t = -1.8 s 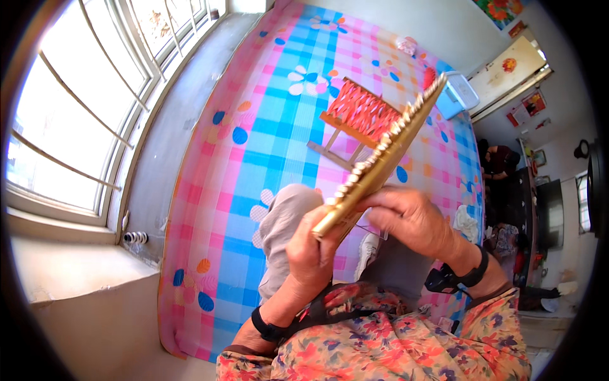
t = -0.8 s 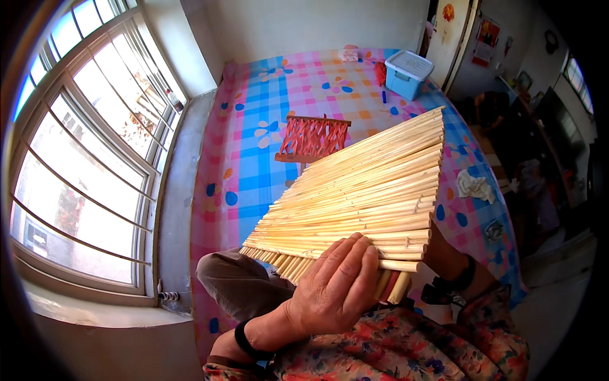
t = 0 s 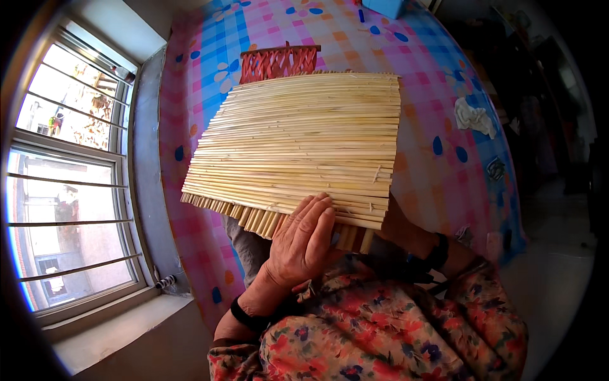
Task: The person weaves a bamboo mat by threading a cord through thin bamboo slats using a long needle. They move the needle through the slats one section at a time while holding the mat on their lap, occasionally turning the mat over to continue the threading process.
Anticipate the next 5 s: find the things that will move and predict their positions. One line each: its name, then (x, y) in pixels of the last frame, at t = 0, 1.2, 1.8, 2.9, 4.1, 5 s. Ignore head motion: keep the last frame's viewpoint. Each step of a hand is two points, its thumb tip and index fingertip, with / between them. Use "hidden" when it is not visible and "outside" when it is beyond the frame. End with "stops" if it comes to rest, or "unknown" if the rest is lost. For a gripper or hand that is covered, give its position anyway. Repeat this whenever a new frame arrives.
bamboo slat mat: (304, 148) (320, 135) (320, 132) (321, 125) (315, 131) (314, 135)
long metal needle: hidden (342, 206) (345, 202) (348, 197) (344, 192) (343, 202)
left hand: (345, 238)/(333, 208) (353, 230)/(336, 205) (353, 221)/(341, 201) (346, 209)/(341, 193) (341, 213)/(340, 200) (342, 222)/(342, 209)
right hand: (354, 198)/(349, 183) (355, 226)/(350, 220) (361, 229)/(358, 238) (361, 219)/(370, 234) (362, 217)/(348, 207) (357, 217)/(347, 195)

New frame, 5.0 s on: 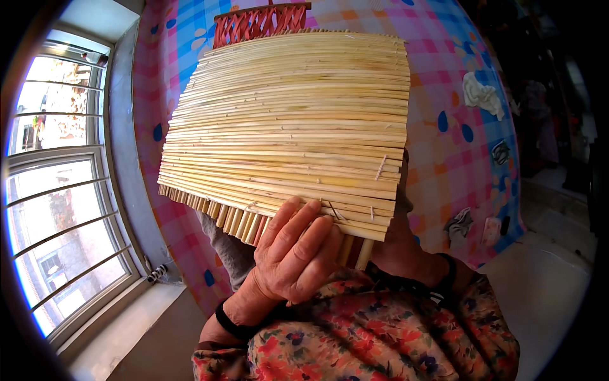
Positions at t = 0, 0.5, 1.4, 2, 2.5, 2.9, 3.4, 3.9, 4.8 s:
bamboo slat mat: (295, 129) (278, 143) (251, 162) (244, 161) (244, 160) (245, 153) (246, 149) (241, 150) (254, 161)
long metal needle: (334, 211) (326, 210) (324, 200) (304, 170) (292, 151) (296, 147) (312, 174) hidden hidden
thin white cord: hidden hidden (307, 229) (327, 185) (302, 181) (304, 175) (312, 237) (320, 227) (336, 206)
left hand: (332, 244)/(331, 231) (318, 239)/(322, 232) (300, 246)/(304, 234) (302, 246)/(306, 235) (306, 253)/(316, 240) (302, 253)/(314, 243) (302, 256)/(315, 239) (305, 262)/(310, 240) (304, 251)/(313, 228)
right hand: (351, 230)/(340, 201) (377, 233)/(369, 222) (334, 170)/(328, 183) (320, 119)/(311, 109) (322, 219)/(315, 216) (317, 225)/(309, 219) (317, 240)/(329, 236) (284, 257)/(297, 265) (386, 177)/(388, 173)

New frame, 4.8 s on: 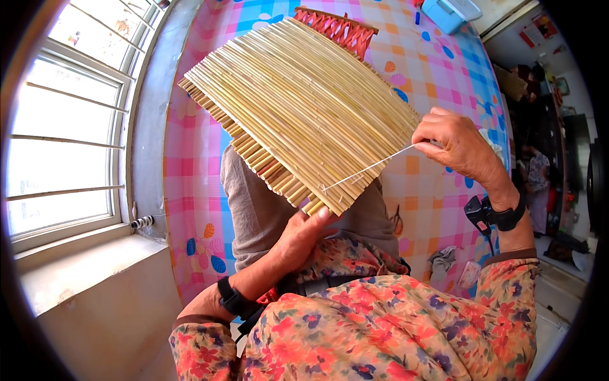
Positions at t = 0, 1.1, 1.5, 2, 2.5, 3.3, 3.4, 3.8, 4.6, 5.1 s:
bamboo slat mat: (300, 110) (299, 117) (297, 118) (295, 121) (294, 122) (292, 114) (288, 115) (276, 120) (281, 109) (277, 109)
long metal needle: hidden (395, 103) (314, 195) (312, 196) (310, 196) (318, 187) (319, 185) (323, 180) stops
thin white cord: (369, 168) (345, 165) (309, 198) (308, 198) (307, 198) (310, 192) (310, 191) (312, 188) (315, 183) (317, 182)
left hand: (325, 210)/(332, 200) (311, 207)/(313, 194) (311, 207)/(317, 195) (309, 208)/(317, 197) (309, 207)/(317, 197) (318, 204)/(325, 218) (317, 203)/(325, 217) (288, 222)/(277, 200) (300, 189)/(303, 172) (304, 187)/(310, 174)
right hand: (422, 146)/(424, 144) (396, 92)/(389, 92) (323, 200)/(317, 193) (321, 201)/(317, 195) (321, 197)/(321, 197) (321, 205)/(322, 199) (322, 205)/(321, 199) (337, 192)/(336, 192) (343, 183)/(339, 180) (342, 190)/(340, 187)

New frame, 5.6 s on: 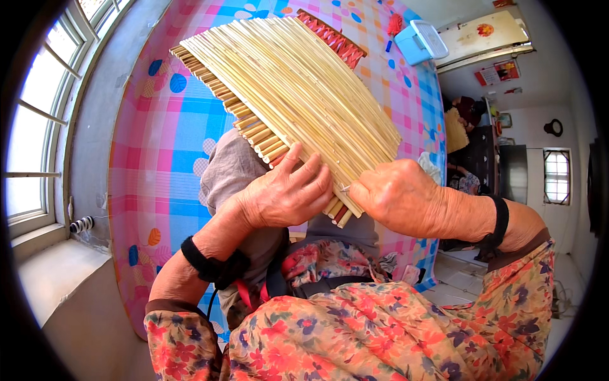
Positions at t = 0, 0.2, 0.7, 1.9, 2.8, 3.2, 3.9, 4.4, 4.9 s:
bamboo slat mat: (297, 100) (297, 99) (296, 99) (333, 94) (324, 91) (320, 88) (347, 89) (335, 102) (335, 107)
thin white cord: (343, 190) (342, 191) hidden (375, 205) hidden hidden (344, 166) (378, 196) (368, 203)
left hand: (316, 199)/(324, 182) (316, 199)/(323, 181) (315, 196)/(324, 179) (338, 178)/(346, 167) (337, 187)/(349, 170) (342, 187)/(355, 168) (324, 161)/(339, 139) (306, 181)/(318, 163) (301, 192)/(316, 168)
right hand: (371, 199)/(373, 195) (371, 199)/(372, 197) (360, 197)/(363, 194) (371, 171)/(365, 143) (365, 181)/(356, 147) (366, 179)/(358, 146) (390, 192)/(380, 197) (400, 205)/(380, 210) (372, 211)/(362, 216)

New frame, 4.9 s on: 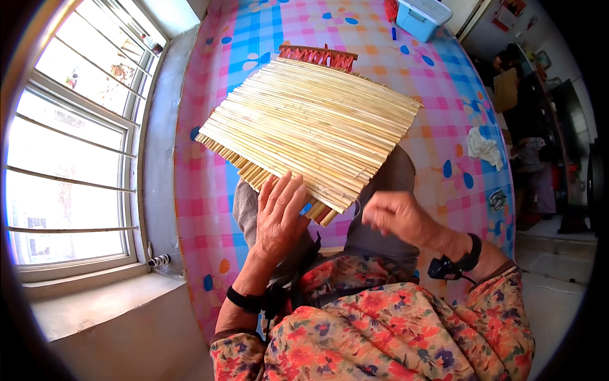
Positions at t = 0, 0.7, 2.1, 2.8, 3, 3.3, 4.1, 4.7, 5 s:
bamboo slat mat: (309, 131) (314, 129) (308, 126) (299, 134) (296, 134) (297, 140) (287, 138) (277, 142) (277, 140)
thin white cord: (355, 208) (355, 208) (348, 211) (329, 209) (328, 209) (326, 209) (321, 210) (322, 201) (318, 203)
left hand: (305, 209)/(304, 188) (308, 212)/(311, 193) (301, 212)/(306, 196) (292, 219)/(297, 201) (292, 216)/(298, 200) (290, 218)/(295, 201) (299, 220)/(302, 202) (298, 225)/(301, 208) (291, 237)/(292, 225)
right hand: (368, 214)/(363, 220) (339, 202)/(341, 159) (321, 204)/(317, 184) (317, 202)/(310, 189) (318, 214)/(310, 200) (338, 225)/(324, 225) (333, 214)/(335, 212) (336, 199)/(340, 197) (331, 205)/(332, 200)

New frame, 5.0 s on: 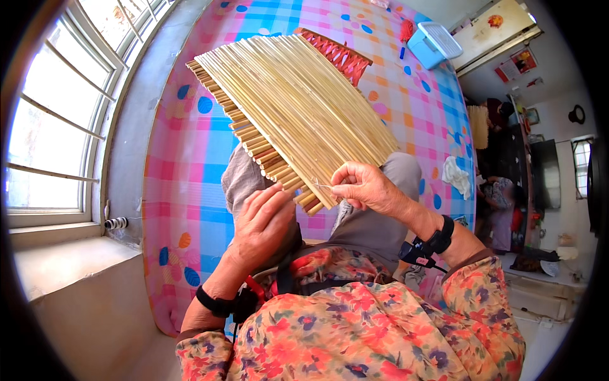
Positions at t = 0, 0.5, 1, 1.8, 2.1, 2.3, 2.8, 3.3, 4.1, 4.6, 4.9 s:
thin white cord: (324, 186) (323, 186) (325, 184) (327, 195) (336, 192) (332, 194) (335, 192) (330, 197) (328, 186) (320, 187) hidden
left hand: (286, 217)/(293, 204) (293, 217)/(298, 205) (306, 218)/(311, 203) (310, 214)/(314, 203) (307, 221)/(312, 210) (317, 242)/(322, 226) (329, 201)/(341, 195) (325, 211)/(334, 204) (312, 236)/(315, 228) (300, 208)/(307, 191) (307, 197)/(306, 180)
right hand: (335, 190)/(335, 186) (331, 193)/(336, 188) (337, 181)/(335, 187) (335, 211)/(336, 200) (351, 200)/(349, 193) (347, 208)/(345, 197) (345, 206)/(345, 194) (337, 221)/(337, 197) (337, 186)/(333, 171) (318, 229)/(303, 223) (305, 177)/(294, 166)

